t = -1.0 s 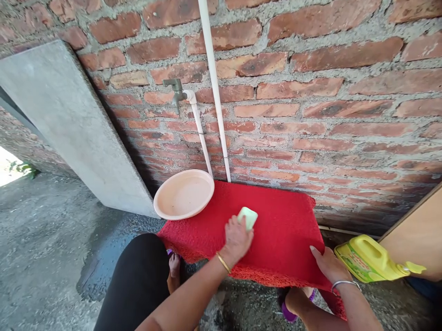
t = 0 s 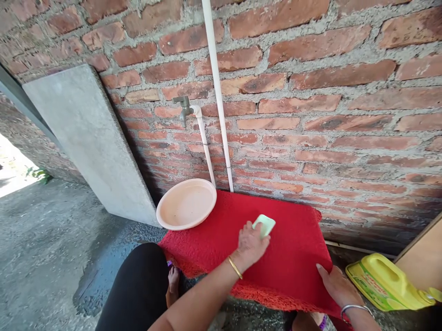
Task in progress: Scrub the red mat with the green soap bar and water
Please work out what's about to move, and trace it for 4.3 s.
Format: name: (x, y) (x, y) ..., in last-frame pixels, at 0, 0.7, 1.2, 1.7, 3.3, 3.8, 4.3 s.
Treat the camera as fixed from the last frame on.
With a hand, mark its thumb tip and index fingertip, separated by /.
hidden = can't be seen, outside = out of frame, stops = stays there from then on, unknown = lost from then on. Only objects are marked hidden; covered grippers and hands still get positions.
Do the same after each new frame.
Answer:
pale green soap bar: (262, 226) (274, 226) (255, 215) (232, 196) (224, 205) (314, 243) (284, 240)
left hand: (266, 237)/(259, 224) (277, 237)/(270, 223) (259, 225)/(252, 214) (236, 199)/(229, 195) (230, 210)/(223, 205) (318, 258)/(308, 239) (289, 254)/(281, 238)

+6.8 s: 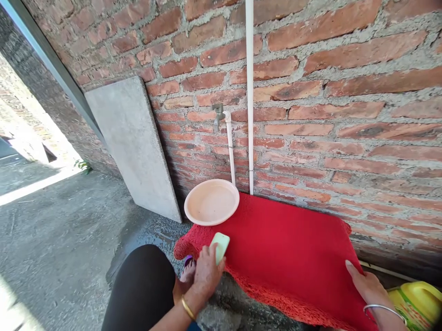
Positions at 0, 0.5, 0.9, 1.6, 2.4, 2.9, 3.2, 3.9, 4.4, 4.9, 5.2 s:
pale green soap bar: (219, 246) (232, 229) (269, 249) (288, 259) (258, 253) (303, 303) (250, 233) (253, 219) (290, 233) (286, 227) (264, 210)
left hand: (219, 259)/(216, 247) (233, 240)/(230, 228) (268, 263)/(263, 244) (287, 273)/(280, 251) (259, 266)/(254, 248) outside/(297, 290) (253, 244)/(248, 232) (256, 229)/(250, 218) (296, 245)/(288, 230) (289, 239)/(280, 224) (267, 217)/(261, 209)

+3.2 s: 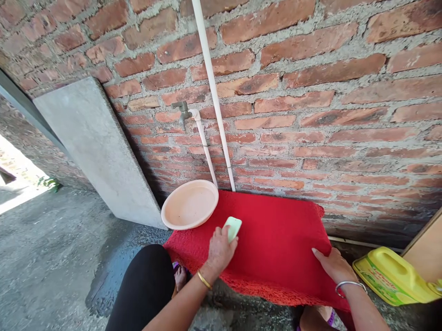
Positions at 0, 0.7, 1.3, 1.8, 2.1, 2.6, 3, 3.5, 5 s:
pale green soap bar: (231, 229) (234, 215) (269, 223) (266, 218) (245, 204) (268, 211) (236, 194) (325, 221) (334, 251)
left hand: (234, 240)/(229, 228) (237, 224)/(231, 215) (274, 234)/(267, 221) (269, 229)/(261, 216) (248, 211)/(242, 204) (272, 218)/(265, 209) (240, 198)/(233, 195) (331, 229)/(320, 219) (336, 260)/(327, 248)
right hand: (313, 246)/(324, 253) (314, 245)/(325, 255) (314, 248)/(322, 253) (318, 246)/(323, 255) (318, 247)/(325, 257) (319, 248)/(327, 258) (318, 249)/(324, 259) (317, 251)/(325, 259) (354, 244)/(337, 250)

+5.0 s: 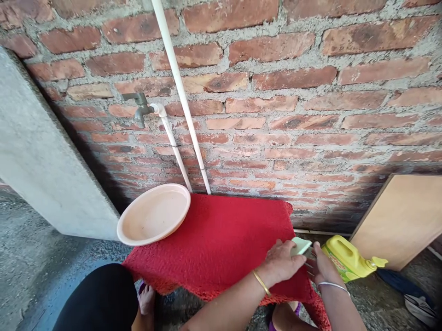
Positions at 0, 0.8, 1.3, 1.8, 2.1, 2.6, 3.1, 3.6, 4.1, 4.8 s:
pale green soap bar: (299, 246) (276, 240) (289, 257) (299, 295) (259, 251) (252, 261) (176, 252) (184, 257) (221, 267) (208, 242)
left hand: (300, 256)/(293, 244) (283, 255)/(273, 238) (294, 275)/(285, 253) (306, 319)/(295, 284) (264, 269)/(258, 248) (254, 283)/(248, 257) (177, 261)/(173, 249) (185, 270)/(183, 255) (220, 288)/(216, 262) (209, 255)/(205, 240)
right hand: (315, 237)/(302, 243) (329, 237)/(320, 241) (326, 234)/(322, 239) (316, 231)/(314, 238) (312, 230)/(311, 237) (306, 232)/(308, 236) unknown

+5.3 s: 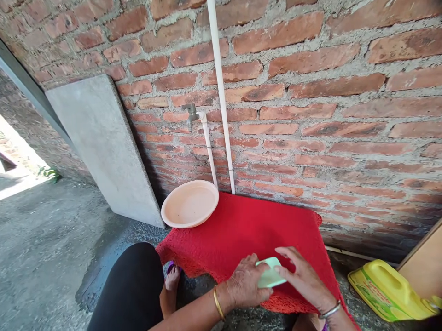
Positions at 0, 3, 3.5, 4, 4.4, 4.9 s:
pale green soap bar: (270, 273) (264, 270) (245, 269) (285, 285) (334, 304) outside
left hand: (269, 292)/(268, 268) (208, 218)/(212, 218) (210, 223)/(214, 213) stops
right hand: (275, 267)/(272, 254) (258, 280)/(265, 266) (241, 278)/(249, 263) unknown

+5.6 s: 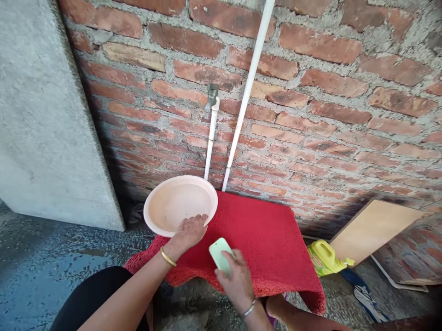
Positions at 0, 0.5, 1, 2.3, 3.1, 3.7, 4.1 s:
pale green soap bar: (222, 256) (308, 272) (273, 253) (284, 252) (274, 245) (287, 249) (211, 241)
right hand: (220, 270)/(220, 253) (301, 274)/(305, 269) (266, 257)/(272, 250) (276, 254)/(282, 250) (271, 252)/(273, 244) (279, 251)/(286, 247) (212, 253)/(209, 240)

